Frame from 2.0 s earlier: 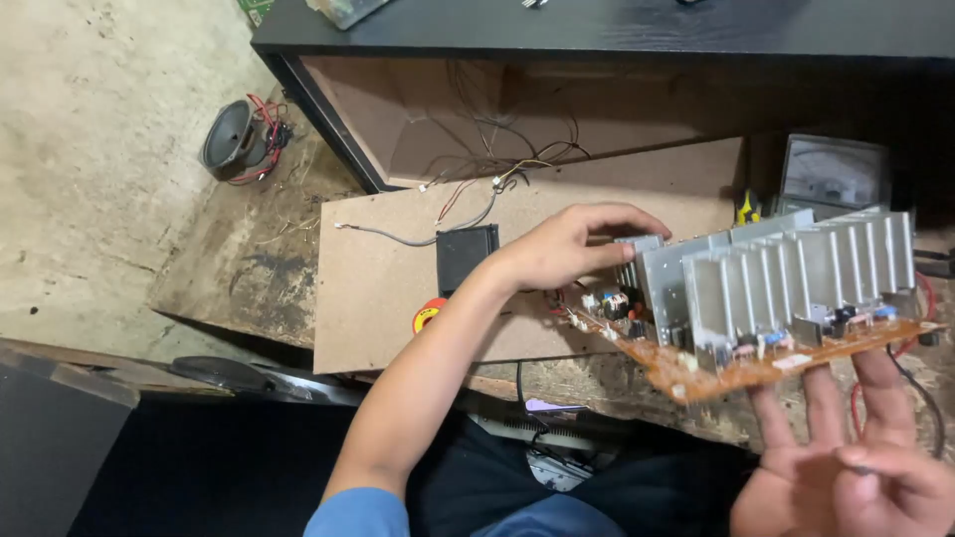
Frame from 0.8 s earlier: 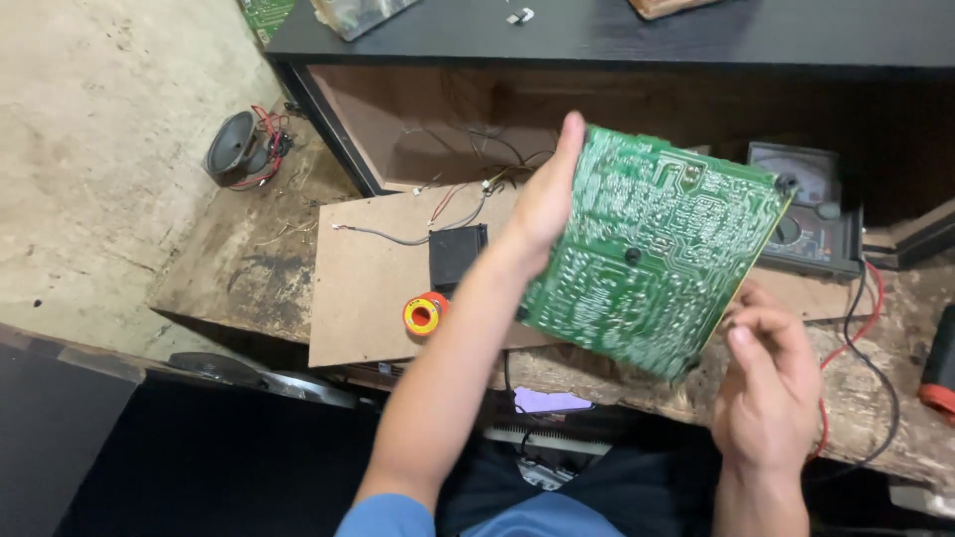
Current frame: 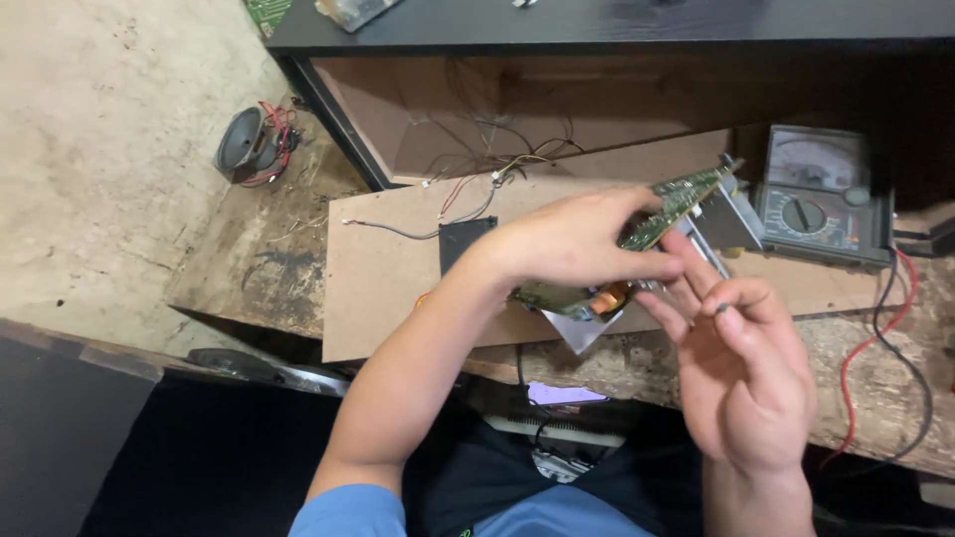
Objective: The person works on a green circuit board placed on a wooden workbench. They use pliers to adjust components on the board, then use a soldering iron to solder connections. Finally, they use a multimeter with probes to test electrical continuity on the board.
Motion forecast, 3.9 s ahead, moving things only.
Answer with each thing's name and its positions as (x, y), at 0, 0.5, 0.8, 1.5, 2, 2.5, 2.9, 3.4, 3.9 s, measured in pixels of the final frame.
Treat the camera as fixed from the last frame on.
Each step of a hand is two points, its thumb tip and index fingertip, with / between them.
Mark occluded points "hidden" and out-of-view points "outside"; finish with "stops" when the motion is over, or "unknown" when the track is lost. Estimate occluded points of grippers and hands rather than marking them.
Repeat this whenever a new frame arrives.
circuit board with heat sinks: (649, 246) (563, 192) (506, 206) (392, 219) (505, 220) (495, 226) (468, 234) (441, 238) (453, 239)
small black electronic component: (722, 309) (724, 304) (660, 300) (553, 231) (598, 208) (581, 218) (544, 230) (565, 224) (592, 257)
left hand: (680, 269)/(661, 202) (503, 161)/(524, 152) (415, 242)/(417, 216) (337, 284)/(330, 270) (429, 265)/(427, 244) (423, 263)/(417, 237) (407, 262)/(399, 245) (404, 254)/(368, 236) (393, 242)/(366, 241)
right hand: (724, 315)/(710, 310) (727, 310)/(725, 306) (661, 305)/(658, 305) (557, 226)/(552, 232) (605, 208)/(603, 209) (590, 218)/(587, 220) (548, 228)/(543, 230) (573, 218)/(572, 222) (597, 257)/(597, 255)

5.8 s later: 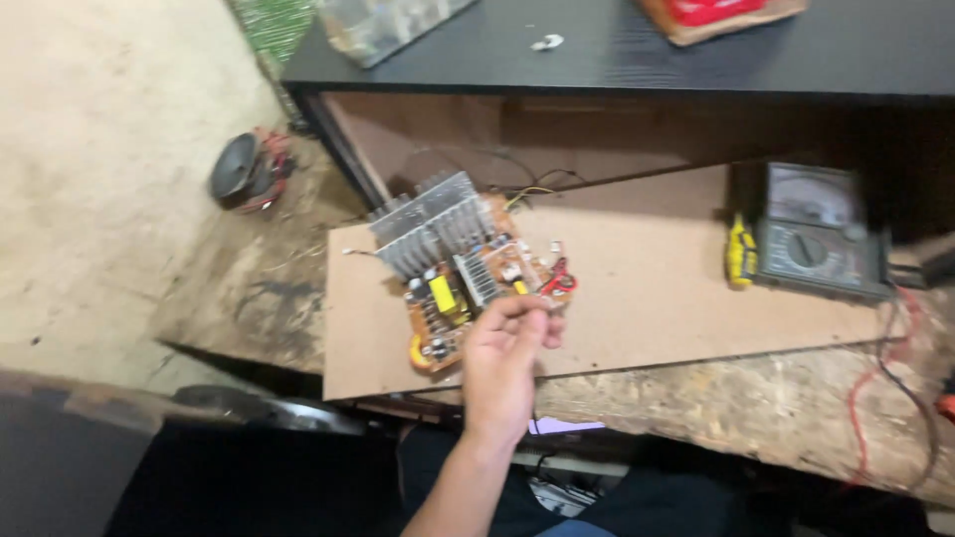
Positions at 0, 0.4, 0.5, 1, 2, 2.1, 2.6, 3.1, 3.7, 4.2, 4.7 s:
circuit board with heat sinks: (466, 272) (466, 272) (466, 272) (466, 272) (466, 272) (466, 272) (472, 268) (495, 273) (492, 280) stops
small black electronic component: (546, 309) (574, 327) (584, 337) (578, 368) (580, 364) (589, 358) (592, 335) (525, 249) hidden hidden hidden
needle-nose pliers with dark handles: hidden hidden (848, 403) (697, 386) (695, 388) (704, 384) (707, 364) (621, 268) (544, 228) (536, 235) (534, 232)
left hand: (544, 313)/(546, 304) (574, 342)/(574, 323) (583, 349)/(580, 329) (572, 375)/(568, 359) (559, 380)/(555, 336) (490, 332)/(488, 300) (388, 225)/(379, 233) (459, 255)/(392, 211) (485, 279)/(403, 225) stops

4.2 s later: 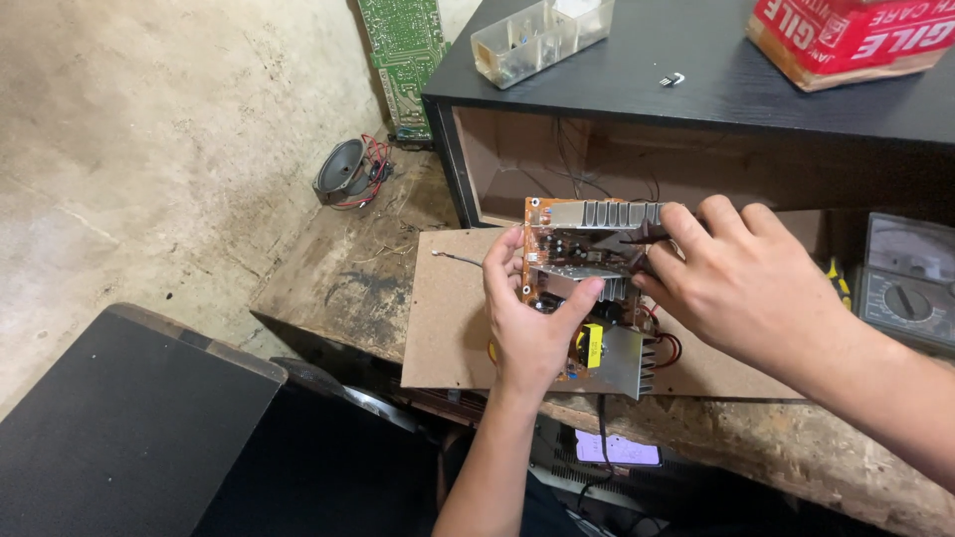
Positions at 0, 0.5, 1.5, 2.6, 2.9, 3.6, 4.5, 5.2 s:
circuit board with heat sinks: (588, 291) (590, 292) (595, 291) (597, 291) (593, 294) (606, 292) (615, 281) (626, 281)
needle-nose pliers with dark handles: (634, 246) (633, 243) (640, 245) (633, 247) (649, 252) (760, 251) (838, 251) (838, 251)
left hand: (594, 283)/(517, 233) (596, 283)/(518, 232) (600, 280)/(524, 231) (604, 280)/(535, 235) (597, 278)/(528, 236) (612, 274)/(537, 232) (636, 292)/(549, 232) (638, 305)/(575, 246)
right hand: (638, 281)/(680, 264) (644, 276)/(680, 261) (656, 272)/(687, 261) (682, 266)/(682, 242) (693, 275)/(706, 271) (760, 257)/(772, 235) (627, 264)/(596, 279) (634, 271)/(614, 294)

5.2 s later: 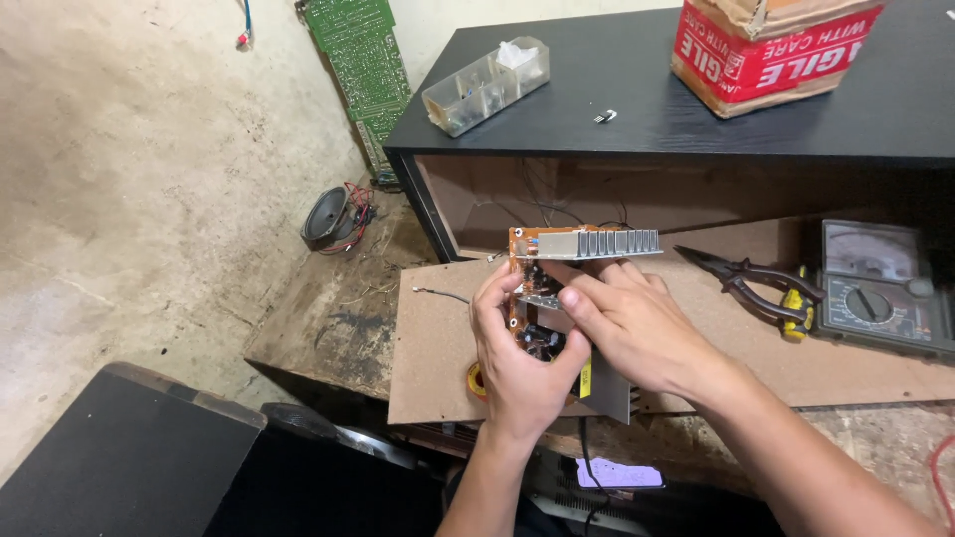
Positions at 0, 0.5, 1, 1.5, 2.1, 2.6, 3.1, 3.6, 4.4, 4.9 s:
circuit board with heat sinks: (570, 306) (577, 312) (654, 298) (699, 312) (693, 322) (717, 318) stops
orange spool of solder wire: (477, 380) (477, 380) (477, 380) (477, 380) (477, 380) (477, 380) (482, 385) (730, 406) (761, 452) (764, 505)
orange-handled soldering iron: hidden hidden hidden hidden hidden hidden hidden outside (890, 452) (954, 427)
left hand: (580, 329)/(516, 278) (586, 320)/(508, 281) (693, 334)/(622, 287) (784, 378)/(794, 379) (771, 409)/(787, 386) (649, 405)/(631, 375) (525, 375)/(499, 353) (782, 409)/(731, 388) (819, 454)/(767, 412) (843, 493)/(817, 478)
right hand: (579, 296)/(569, 317) (739, 285)/(749, 247) (761, 344)/(729, 309) (812, 396)/(787, 359) (766, 415)/(755, 386) unknown

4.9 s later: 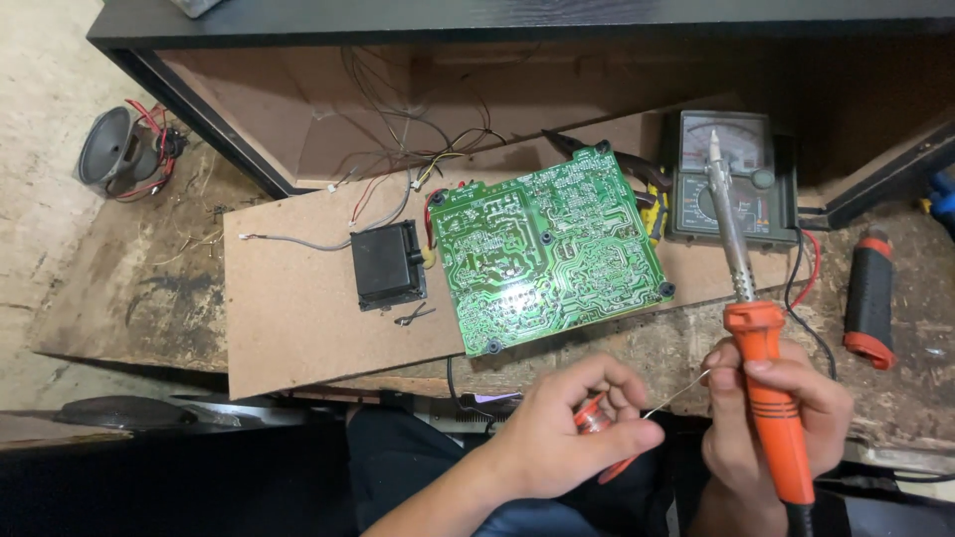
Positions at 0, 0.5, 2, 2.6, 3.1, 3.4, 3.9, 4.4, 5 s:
orange-handled soldering iron: (760, 343) (782, 388) (776, 377) (777, 374) (778, 373) (779, 375) (775, 377) stops
left hand: (652, 432)/(632, 416) (583, 289)/(582, 288) (586, 288)/(582, 284) (585, 288)/(582, 284) (589, 288)/(587, 282) (591, 287)/(590, 277) stops
right hand: (723, 369)/(766, 374) (805, 413)/(804, 378) (796, 386)/(807, 355) (806, 380)/(809, 352) (806, 383)/(810, 350) (806, 385)/(810, 352) (802, 387)/(813, 359) (820, 395)/(821, 367) (815, 400)/(815, 364)

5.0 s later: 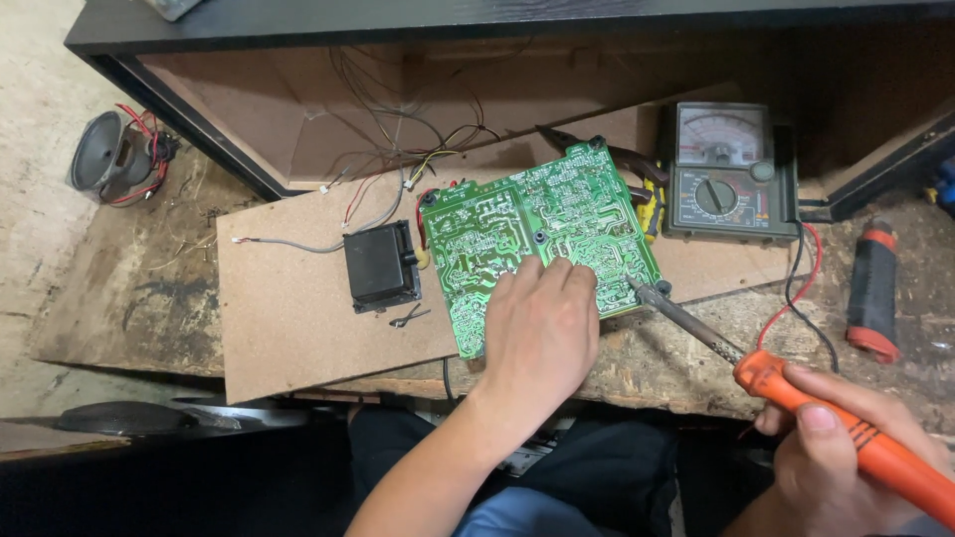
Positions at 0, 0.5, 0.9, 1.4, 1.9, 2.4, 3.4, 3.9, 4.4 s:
orange-handled soldering iron: (776, 383) (775, 385) (776, 385) (775, 386) (779, 383) (771, 380) (766, 386) (810, 393) outside
left hand: (588, 287)/(588, 274) (589, 287)/(589, 273) (591, 288)/(589, 277) (594, 286)/(593, 275) (599, 287)/(595, 264) (599, 285)/(597, 268) (590, 298)/(599, 280) (521, 298)/(532, 308) (312, 287)/(319, 275)
right hand: (811, 402)/(811, 365) (812, 401)/(810, 367) (810, 406)/(807, 366) (805, 399)/(806, 367) (816, 400)/(812, 365) (805, 398)/(807, 364) (787, 404)/(782, 370) (856, 432)/(839, 383) (930, 436)/(938, 392)

